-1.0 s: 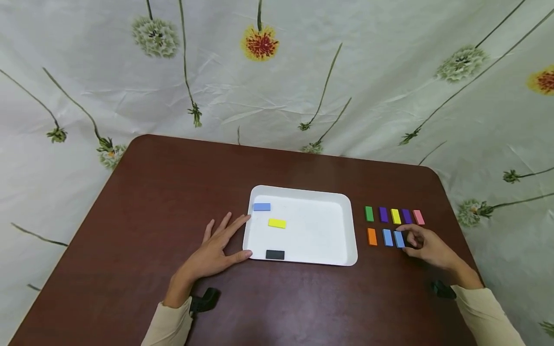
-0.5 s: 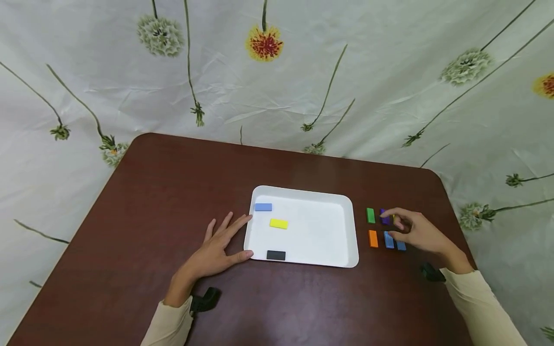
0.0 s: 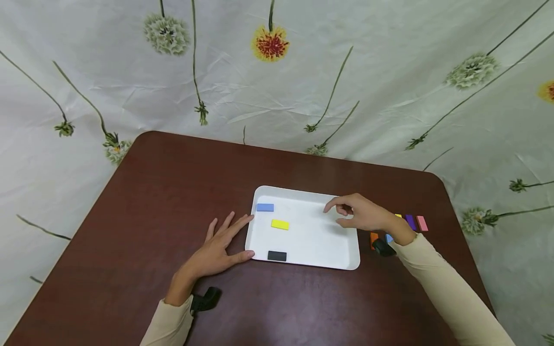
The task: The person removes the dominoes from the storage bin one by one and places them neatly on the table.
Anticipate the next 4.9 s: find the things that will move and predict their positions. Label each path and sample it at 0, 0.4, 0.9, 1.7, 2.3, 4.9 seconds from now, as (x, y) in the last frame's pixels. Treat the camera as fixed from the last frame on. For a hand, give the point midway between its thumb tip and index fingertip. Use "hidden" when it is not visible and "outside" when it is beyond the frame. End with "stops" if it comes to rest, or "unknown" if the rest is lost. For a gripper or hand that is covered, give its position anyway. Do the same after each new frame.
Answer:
yellow domino: (280, 225) (280, 225) (280, 226) (417, 241) (414, 244) hidden
right hand: (321, 218) (280, 218) (272, 224) (404, 242) (401, 234) (311, 208)

